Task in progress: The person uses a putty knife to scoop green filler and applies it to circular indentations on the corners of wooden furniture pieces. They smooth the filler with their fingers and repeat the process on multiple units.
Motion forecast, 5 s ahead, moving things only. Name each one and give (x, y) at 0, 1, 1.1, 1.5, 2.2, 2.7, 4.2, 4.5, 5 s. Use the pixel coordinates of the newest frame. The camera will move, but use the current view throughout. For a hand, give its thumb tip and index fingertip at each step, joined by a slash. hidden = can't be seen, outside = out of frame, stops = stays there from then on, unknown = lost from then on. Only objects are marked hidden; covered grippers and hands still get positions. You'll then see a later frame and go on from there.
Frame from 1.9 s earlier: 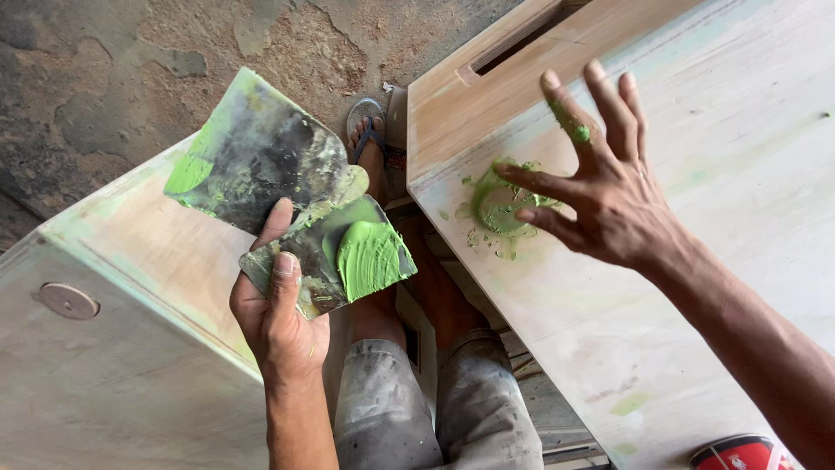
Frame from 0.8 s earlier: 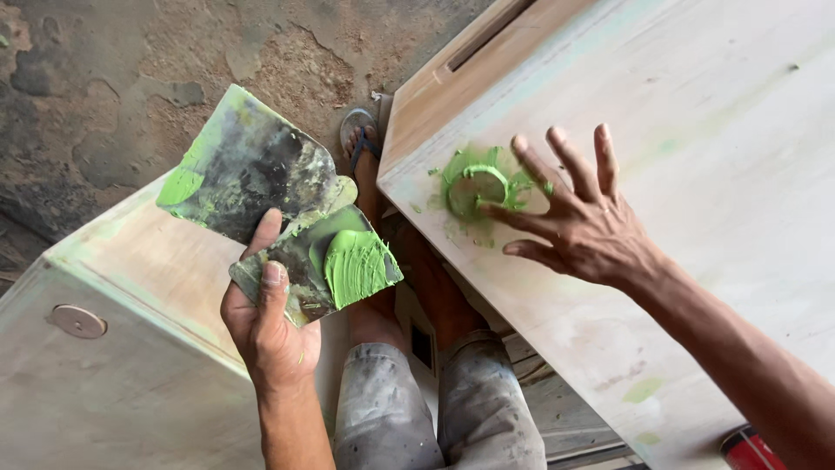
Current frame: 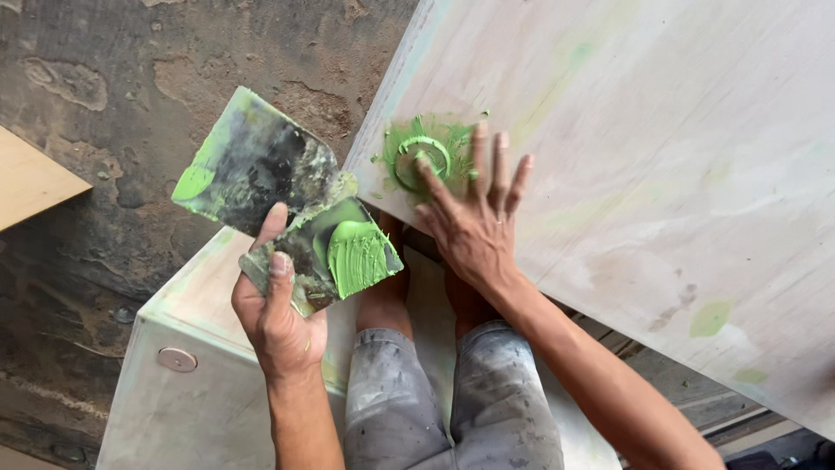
wide dark metal putty knife: (261, 163) (438, 101) (435, 88) (516, 106) (488, 216) (420, 232) (392, 74) (543, 48) outside
narrow putty knife loaded with green filler: (326, 256) (382, 343) (368, 340) (353, 335) (117, 130) outside outside outside outside
left hand: (282, 256)/(277, 210) (338, 337)/(360, 279) (325, 336)/(339, 285) (309, 329)/(321, 277) (39, 66)/(121, 28) outside outside outside outside
right hand: (411, 196)/(427, 157) (486, 167)/(382, 132) (483, 126)/(381, 115) (543, 155)/(467, 119) (486, 266)/(480, 184) (376, 271)/(438, 203) (400, 42)/(375, 117) (572, 32)/(491, 110) outside

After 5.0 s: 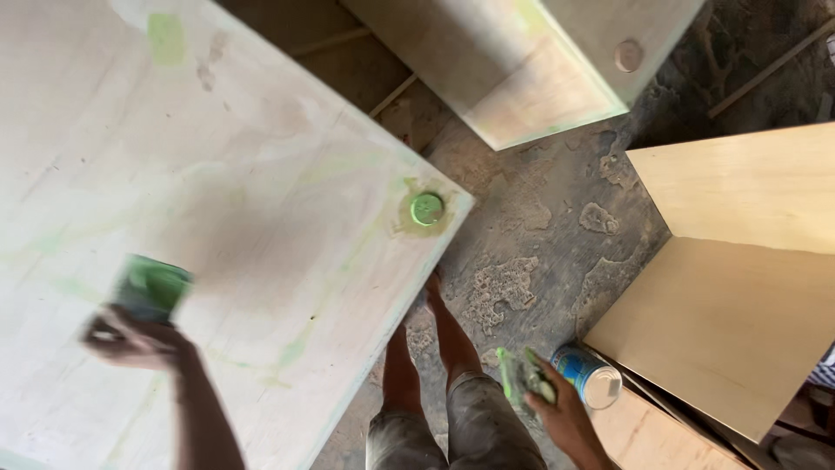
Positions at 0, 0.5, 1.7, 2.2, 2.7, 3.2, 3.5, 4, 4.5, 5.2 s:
wide dark metal putty knife: (522, 376) (708, 376) (759, 363) (457, 215) (435, 209) (432, 238) (541, 310) outside outside outside
narrow putty knife loaded with green filler: (147, 294) (574, 371) (680, 334) (431, 392) (390, 346) (393, 357) (457, 369) (716, 357) (776, 306) outside
left hand: (106, 309)/(110, 323) (559, 364)/(543, 352) (668, 339)/(651, 327) (424, 401)/(410, 386) (375, 353)/(368, 347) (376, 364)/(366, 357) (443, 379)/(431, 374) (697, 360)/(692, 354) (769, 302)/(743, 303) outside
right hand: (527, 397)/(527, 349) (717, 402)/(723, 352) (757, 384)/(790, 326) (457, 235)/(431, 220) (444, 228)/(411, 215) (452, 241)/(412, 217) (563, 324)/(537, 279) outside outside outside

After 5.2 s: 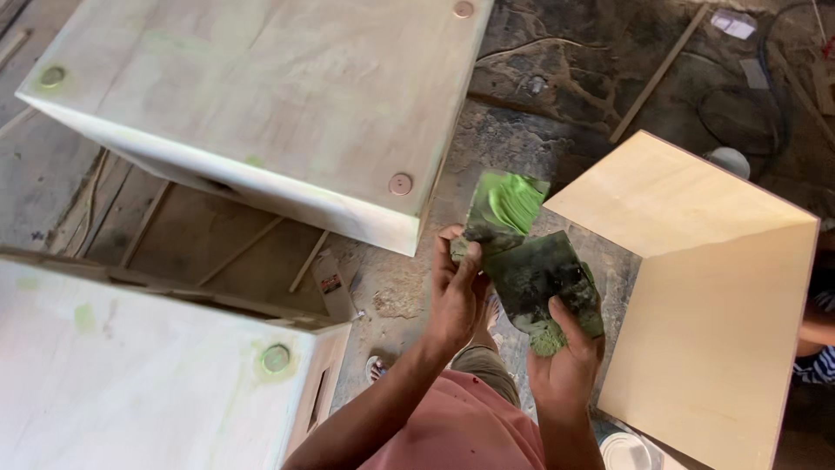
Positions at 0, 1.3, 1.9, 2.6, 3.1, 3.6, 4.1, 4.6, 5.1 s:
wide dark metal putty knife: (543, 285) outside outside outside (438, 90) (389, 211) (420, 165) (402, 178) (424, 209)
narrow putty knife loaded with green filler: (502, 213) outside outside (511, 7) (480, 94) (437, 213) (428, 184) (367, 184) (314, 259)
left hand: (478, 246)/(466, 237) outside outside (497, 2)/(482, 13) (473, 100)/(450, 103) (422, 224)/(404, 227) (406, 189)/(400, 187) (359, 190)/(373, 192) (319, 288)/(302, 264)
right hand: (546, 313)/(557, 298) outside outside outside outside (486, 149)/(425, 158) (467, 164)/(433, 159) (436, 184)/(387, 176) (428, 215)/(424, 205)

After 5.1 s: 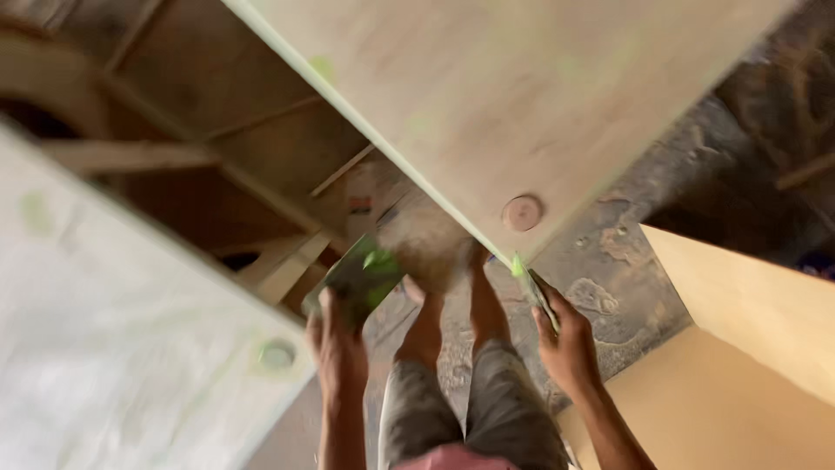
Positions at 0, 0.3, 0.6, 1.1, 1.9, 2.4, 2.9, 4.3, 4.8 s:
wide dark metal putty knife: (535, 290) (536, 242) (535, 248) (522, 262) (514, 252) (684, 372) outside (403, 278) (414, 263)
narrow putty knife loaded with green filler: (356, 281) (409, 298) (405, 301) (402, 294) (416, 306) (556, 336) (655, 342) (430, 313) (437, 301)
left hand: (351, 328)/(339, 288) (377, 303)/(383, 295) (375, 302)/(383, 294) (370, 298)/(381, 289) (389, 303)/(398, 301) (528, 334)/(524, 318) (614, 333)/(611, 330) (405, 322)/(400, 306) (414, 309)/(407, 293)
right hand: (537, 308)/(536, 278) (516, 269)/(520, 231) (512, 278)/(520, 232) (514, 285)/(505, 252) (532, 275)/(509, 246) (674, 409)/(710, 384) outside (547, 235)/(538, 194) (546, 230)/(535, 198)

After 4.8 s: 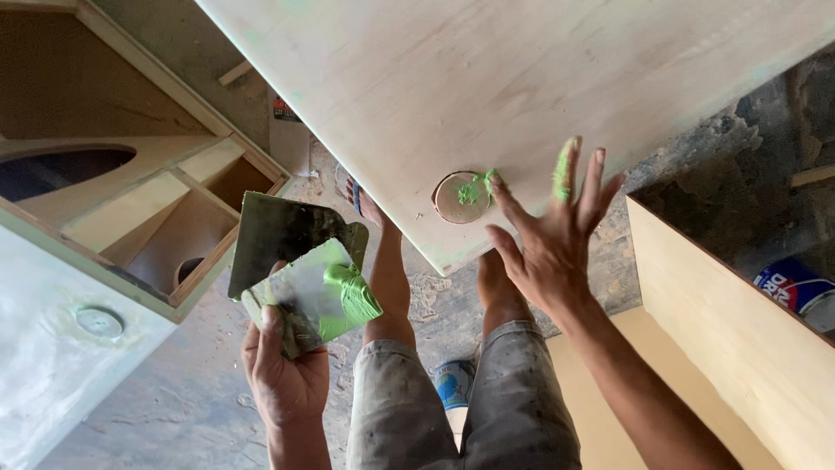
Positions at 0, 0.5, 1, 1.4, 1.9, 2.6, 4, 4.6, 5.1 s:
wide dark metal putty knife: (290, 238) (285, 155) (311, 145) (297, 109) (316, 80) (258, 106) (355, 347) (367, 363) (441, 344)
narrow putty knife loaded with green filler: (314, 298) (312, 242) (316, 227) (292, 195) (302, 170) (267, 212) (411, 360) (422, 380) (498, 346)
left hand: (268, 311)/(277, 276) (256, 243)/(274, 197) (263, 217)/(280, 179) (238, 181)/(256, 141) (252, 147)/(269, 111) (203, 188)/(225, 144) (391, 398)/(379, 369) (404, 417)/(388, 382) (486, 384)/(467, 355)
right hand: (487, 229)/(486, 175) (432, 332)/(427, 246) (466, 252)/(510, 214) (448, 236)/(490, 184) (424, 242)/(467, 201) (295, 374)/(276, 278) (544, 203)/(490, 179) (517, 245)/(475, 198) (515, 160)/(448, 146)

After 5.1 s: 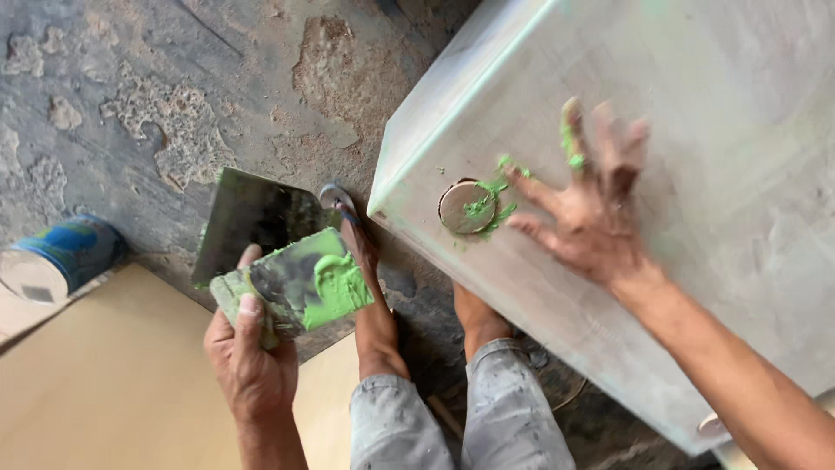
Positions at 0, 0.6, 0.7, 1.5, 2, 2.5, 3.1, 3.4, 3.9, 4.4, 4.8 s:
wide dark metal putty knife: (258, 222) (288, 238) (280, 232) (291, 228) (274, 247) (281, 251) (284, 251) (306, 247) (297, 267) (276, 273) (250, 285)
narrow putty knife loaded with green filler: (295, 286) (335, 296) (333, 291) (343, 277) (326, 291) (329, 292) (339, 294) (361, 309) (350, 313) (332, 317) (319, 321)
left hand: (250, 298)/(252, 257) (291, 315)/(287, 274) (290, 314)/(284, 270) (304, 296)/(299, 259) (291, 311)/(284, 276) (295, 311)/(290, 280) (308, 312)/(295, 281) (319, 321)/(317, 280) (315, 329)/(312, 295) (297, 335)/(293, 300) (282, 348)/(279, 306)
right hand: (510, 227)/(497, 159) (450, 284)/(453, 225) (455, 278)/(490, 210) (502, 257)/(476, 200) (483, 239)/(444, 186) (498, 236)/(462, 183) (473, 265)/(426, 226) (421, 338)/(368, 280) (486, 243)/(426, 219) (461, 233)/(405, 218) (450, 279)/(416, 223)

